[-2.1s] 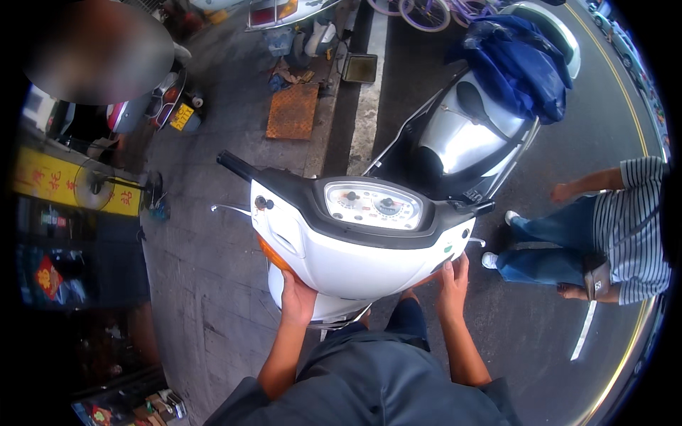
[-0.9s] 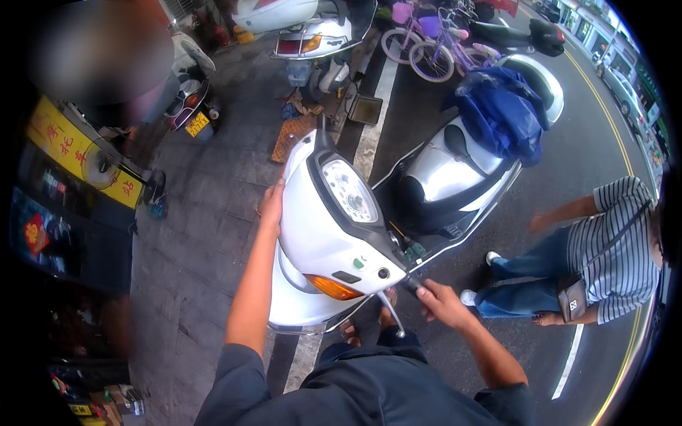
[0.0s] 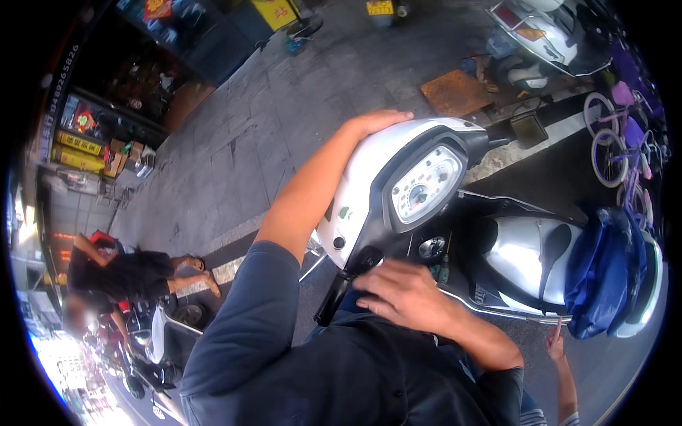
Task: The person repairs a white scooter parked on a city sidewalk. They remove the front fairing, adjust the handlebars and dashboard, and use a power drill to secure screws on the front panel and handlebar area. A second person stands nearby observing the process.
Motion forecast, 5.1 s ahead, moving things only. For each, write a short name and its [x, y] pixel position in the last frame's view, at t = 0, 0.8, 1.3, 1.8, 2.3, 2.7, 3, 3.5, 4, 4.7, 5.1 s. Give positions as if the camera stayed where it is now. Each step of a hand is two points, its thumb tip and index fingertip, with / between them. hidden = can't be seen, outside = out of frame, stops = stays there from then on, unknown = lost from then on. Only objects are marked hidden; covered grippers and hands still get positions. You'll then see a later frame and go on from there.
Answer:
white scooter handlebar assembly with dashboard: [403, 190] [406, 181] [408, 179] [396, 185] [401, 173] [399, 180] [403, 179] [404, 176] [403, 172] [414, 175] [399, 181]
left hand: [412, 114]/[408, 124] [396, 117]/[394, 134] [392, 120]/[391, 134] [393, 119]/[393, 136] [383, 113]/[387, 127] [385, 119]/[385, 132] [393, 119]/[389, 134] [389, 117]/[387, 133] [392, 116]/[393, 131] [441, 117]/[439, 129] [438, 119]/[432, 122]
right hand: [365, 302]/[358, 282] [364, 262]/[351, 245] [368, 244]/[351, 223] [415, 167]/[416, 148] [407, 164]/[407, 131] [432, 154]/[443, 124] [470, 157]/[470, 130] [478, 168]/[473, 132] [474, 165]/[474, 130] [471, 169]/[481, 133] [471, 166]/[480, 135]

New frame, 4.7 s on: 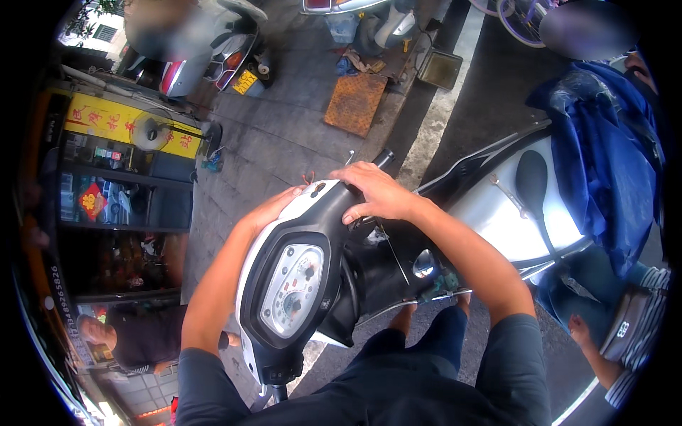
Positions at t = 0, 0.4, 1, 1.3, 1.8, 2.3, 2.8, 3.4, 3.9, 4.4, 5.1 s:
black rearview mirror: [533, 184] [533, 184] [533, 184] [533, 184] [533, 184] [525, 181] outside outside outside outside outside
left hand: [300, 186]/[314, 191] [297, 191]/[303, 190] [246, 337]/[275, 318] [253, 338]/[278, 325] [400, 356]/[402, 350] [325, 370]/[328, 367] [289, 425]/[308, 418] [282, 414]/[280, 406] [277, 417]/[286, 413] outside/[325, 425] [313, 409]/[347, 408]
right hand: [347, 224]/[332, 176] [343, 221]/[334, 178] [337, 173]/[344, 165] [347, 179]/[355, 162] [504, 317]/[502, 320] [528, 218]/[536, 211] outside outside outside outside [352, 425]/outside

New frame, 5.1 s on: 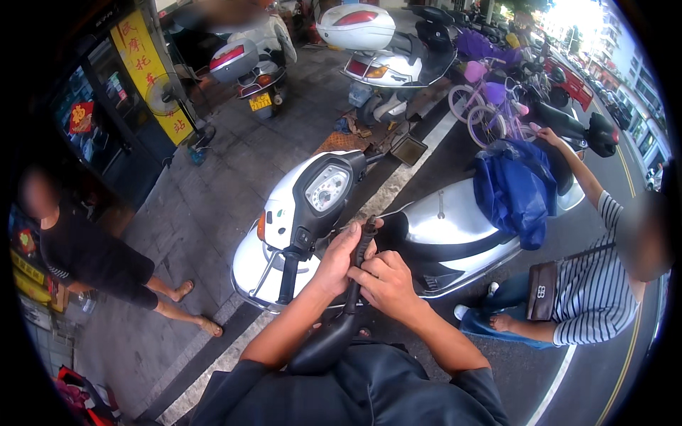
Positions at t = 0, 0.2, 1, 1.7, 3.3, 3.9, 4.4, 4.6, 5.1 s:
white scooter handlebar assembly with dashboard: [312, 199] [312, 199] [312, 199] [312, 199] [312, 199] [312, 199] [306, 203] [300, 200] [296, 201]
black rearview mirror: [326, 341] [362, 332] [334, 343] [327, 354] [308, 359] [413, 232] [351, 221] [346, 207] [358, 208]
left hand: [358, 223]/[379, 227] [363, 209]/[375, 213] [373, 217]/[382, 243] [341, 226]/[354, 246] [288, 242]/[304, 254] [246, 230]/[247, 227] [285, 246]/[269, 225] [300, 259]/[271, 227] [306, 261]/[274, 228]
right hand: [365, 281]/[352, 269] [371, 264]/[358, 253] [384, 222]/[385, 226] [361, 232]/[361, 225] [318, 293]/[303, 279] [356, 205]/[357, 203] [346, 226]/[360, 222] [316, 213]/[330, 204] [298, 229]/[296, 210]

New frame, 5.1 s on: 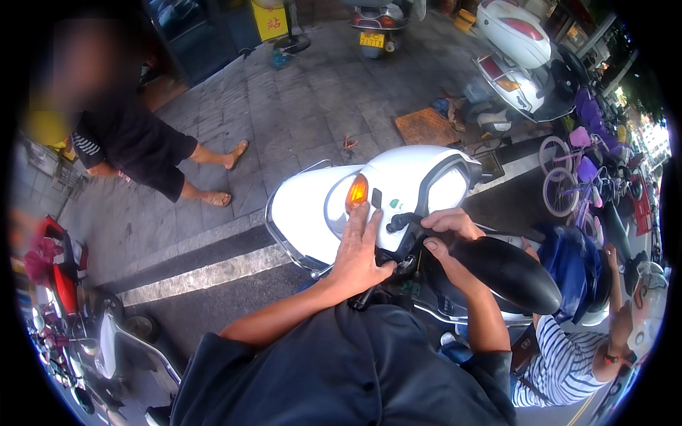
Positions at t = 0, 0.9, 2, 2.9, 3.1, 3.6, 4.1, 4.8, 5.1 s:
black rearview mirror: [503, 272] [513, 251] [468, 128] [354, 103] [350, 95] [479, 292] [503, 162] [486, 290] [426, 97]
right hand: [423, 245]/[439, 229] [433, 245]/[440, 228] [430, 194]/[429, 181] [392, 174]/[387, 178] [383, 155]/[379, 153] [410, 248]/[421, 237] [465, 196]/[458, 189] [412, 241]/[414, 225] [425, 158]/[416, 163]

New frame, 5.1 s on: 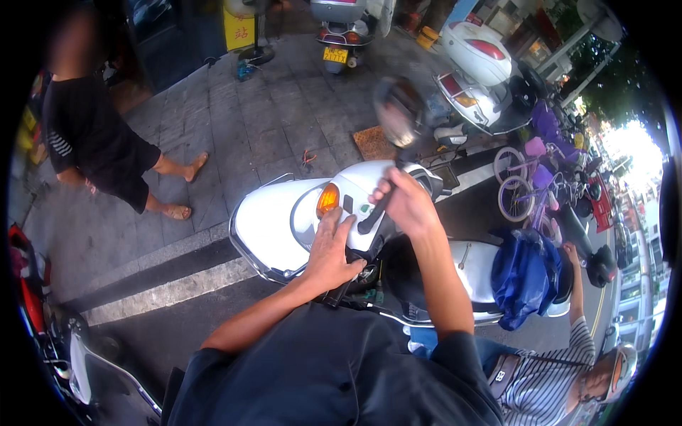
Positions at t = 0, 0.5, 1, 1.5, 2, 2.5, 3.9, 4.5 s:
black rearview mirror: [400, 117] [417, 126] [419, 126] [377, 111] [357, 113] [340, 119] [242, 240] [245, 294]
left hand: [361, 261]/[352, 216] [364, 259]/[354, 215] [368, 259]/[359, 216] [369, 261]/[360, 218] [370, 263]/[361, 220] [368, 263]/[361, 220] [371, 245]/[350, 232] [362, 241]/[360, 233]
right hand: [396, 172]/[388, 177] [408, 176]/[399, 175] [409, 173]/[397, 176] [379, 174]/[375, 176] [366, 180]/[367, 179] [359, 186]/[371, 190] [443, 281]/[446, 283] [451, 269]/[457, 270]

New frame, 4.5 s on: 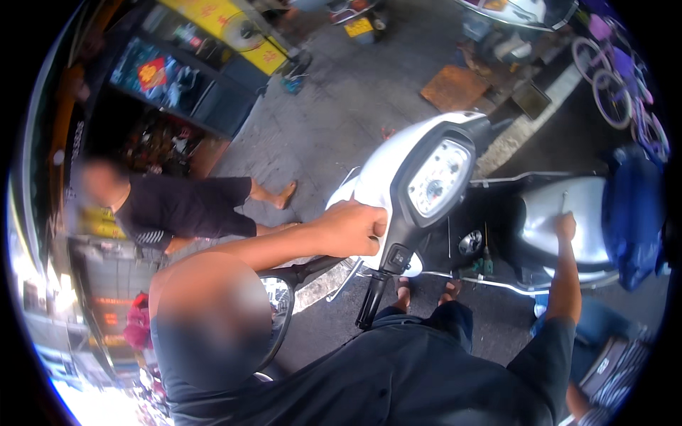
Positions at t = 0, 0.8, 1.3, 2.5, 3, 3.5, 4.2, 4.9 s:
black rearview mirror: [250, 319] [235, 297] [228, 297] [249, 313] [283, 343] [273, 338] [282, 344] [283, 345]
small silver wrench: [564, 207] [465, 318] [446, 283] [401, 247] [403, 255] [404, 261] stops
left hand: [376, 244]/[375, 234] [369, 242]/[367, 233] [358, 246]/[365, 229] [219, 236]/[269, 254] [237, 284]/[316, 298] [228, 273]/[312, 294] [243, 279]/[313, 299] [243, 275]/[298, 305]
right hand: [558, 217]/[565, 216] [451, 337]/[433, 291] [433, 288]/[423, 275] [431, 226]/[415, 233] [419, 250]/[429, 246] [417, 261]/[427, 265] [420, 261]/[434, 263] [413, 266]/[430, 267]

